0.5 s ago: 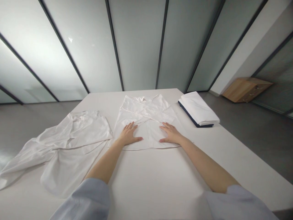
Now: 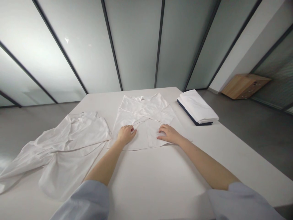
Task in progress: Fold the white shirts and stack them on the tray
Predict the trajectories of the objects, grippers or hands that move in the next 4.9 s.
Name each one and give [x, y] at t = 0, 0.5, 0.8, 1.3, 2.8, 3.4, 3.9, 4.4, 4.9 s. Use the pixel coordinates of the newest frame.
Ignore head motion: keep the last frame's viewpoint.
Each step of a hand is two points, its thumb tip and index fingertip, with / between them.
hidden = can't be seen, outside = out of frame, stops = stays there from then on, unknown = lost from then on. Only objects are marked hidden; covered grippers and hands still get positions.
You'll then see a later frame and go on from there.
white shirt: [146, 121] [147, 118] [147, 117] [146, 117] [150, 123] [147, 134] [148, 130] [148, 128] [148, 127]
left hand: [135, 131]/[133, 132] [141, 136]/[136, 126] [146, 144]/[143, 135] [141, 136]/[143, 134] [113, 111]/[115, 112] [123, 124]/[123, 127] [117, 113]/[119, 115] unknown
right hand: [157, 138]/[157, 133] [157, 141]/[156, 129] [155, 136]/[157, 136] [152, 141]/[154, 134] [186, 107]/[182, 110] [172, 121]/[170, 122] [176, 110]/[174, 111] unknown

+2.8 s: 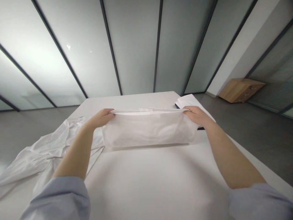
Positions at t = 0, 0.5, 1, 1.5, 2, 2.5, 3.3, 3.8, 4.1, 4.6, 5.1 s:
white shirt: [149, 128] [146, 138] [147, 134] stops
left hand: [112, 116]/[113, 117] [121, 128]/[122, 131] [116, 118]/[117, 120] unknown
right hand: [184, 112]/[180, 114] [170, 125]/[169, 126] [174, 115]/[172, 115] unknown

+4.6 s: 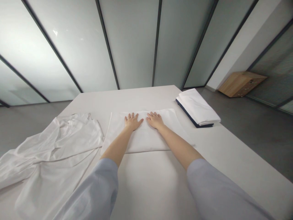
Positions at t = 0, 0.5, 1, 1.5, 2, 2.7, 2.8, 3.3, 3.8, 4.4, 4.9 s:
white shirt: [145, 131] [145, 131] [144, 130] [144, 121] [143, 123] [144, 123] [144, 122] [144, 131] [142, 131] [145, 131] [146, 132]
left hand: [142, 119]/[137, 114] [123, 119]/[118, 113] [144, 132]/[138, 127] [140, 122]/[138, 119] [144, 129]/[141, 123] [126, 132]/[121, 125] [126, 134]/[121, 126] [137, 146]/[136, 139] [143, 140]/[138, 131] [126, 122]/[123, 122] [129, 123]/[128, 121]
right hand: [147, 118]/[147, 114] [160, 115]/[162, 112] [150, 124]/[150, 121] [144, 122]/[143, 119] [145, 125]/[145, 122] [164, 125]/[165, 120] [164, 125]/[165, 119] [162, 115]/[166, 110] [145, 128]/[143, 123] [163, 119]/[165, 116] [160, 119]/[162, 119]

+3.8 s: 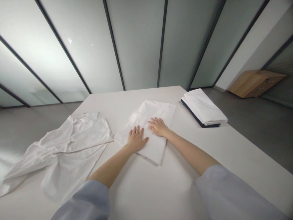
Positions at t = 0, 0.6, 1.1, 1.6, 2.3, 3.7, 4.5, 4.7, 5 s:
white shirt: [147, 130] [150, 130] [151, 131] [150, 132] [148, 135] [150, 135] [148, 100] [146, 111] [146, 120]
left hand: [148, 138]/[143, 129] [132, 121]/[129, 120] [135, 122]/[133, 120] [132, 119]/[127, 113] [129, 119]/[129, 113] [135, 126]/[135, 119] [127, 96]/[128, 89] [127, 125]/[131, 117] [129, 134]/[133, 127]
right hand: [149, 127]/[148, 122] [168, 118]/[169, 116] [165, 119]/[166, 118] [167, 120]/[165, 113] [165, 122]/[161, 118] [167, 125]/[162, 117] [171, 93]/[169, 87] [169, 122]/[164, 115] [167, 131]/[161, 124]

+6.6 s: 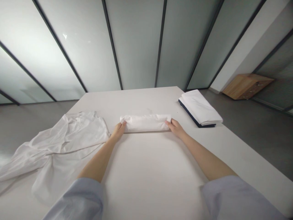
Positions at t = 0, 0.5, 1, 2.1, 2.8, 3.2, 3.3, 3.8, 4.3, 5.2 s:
white shirt: [146, 123] [145, 126] [147, 126] [141, 126] [151, 129] [177, 125] [181, 124] [191, 115] [200, 106] [204, 106]
left hand: [126, 122]/[127, 127] [125, 123]/[125, 124] [139, 124]/[138, 117] [119, 119]/[118, 116] [118, 120]/[111, 115] [119, 120]/[113, 115] [119, 120]/[114, 115] [120, 121]/[115, 116] [120, 121]/[115, 116] [126, 123]/[127, 122]
right hand: [165, 122]/[163, 121] [164, 121]/[166, 124] [157, 120]/[156, 114] [147, 123]/[151, 122] [155, 128]/[155, 126] [178, 120]/[179, 120] [183, 117]/[185, 119] unknown

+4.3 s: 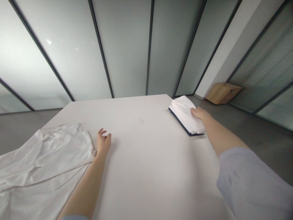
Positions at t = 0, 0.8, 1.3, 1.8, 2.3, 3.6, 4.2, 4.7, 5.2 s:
white shirt: [45, 171] [45, 171] [45, 171] [45, 171] [20, 182] [127, 133] [127, 133] [128, 134] [130, 133]
left hand: [109, 134]/[103, 128] [115, 136]/[117, 134] [115, 136]/[116, 135] [120, 139]/[119, 135] [81, 143]/[71, 142] [122, 136]/[115, 129] [115, 138]/[117, 133] [103, 130]/[108, 130] [121, 141]/[116, 130]
right hand: [190, 109]/[195, 109] [152, 135]/[152, 130] [153, 135]/[152, 132] [153, 135]/[152, 132] [153, 135]/[152, 132] [150, 136]/[149, 131] [151, 135]/[152, 137] [153, 136]/[152, 134] [156, 133]/[157, 127]

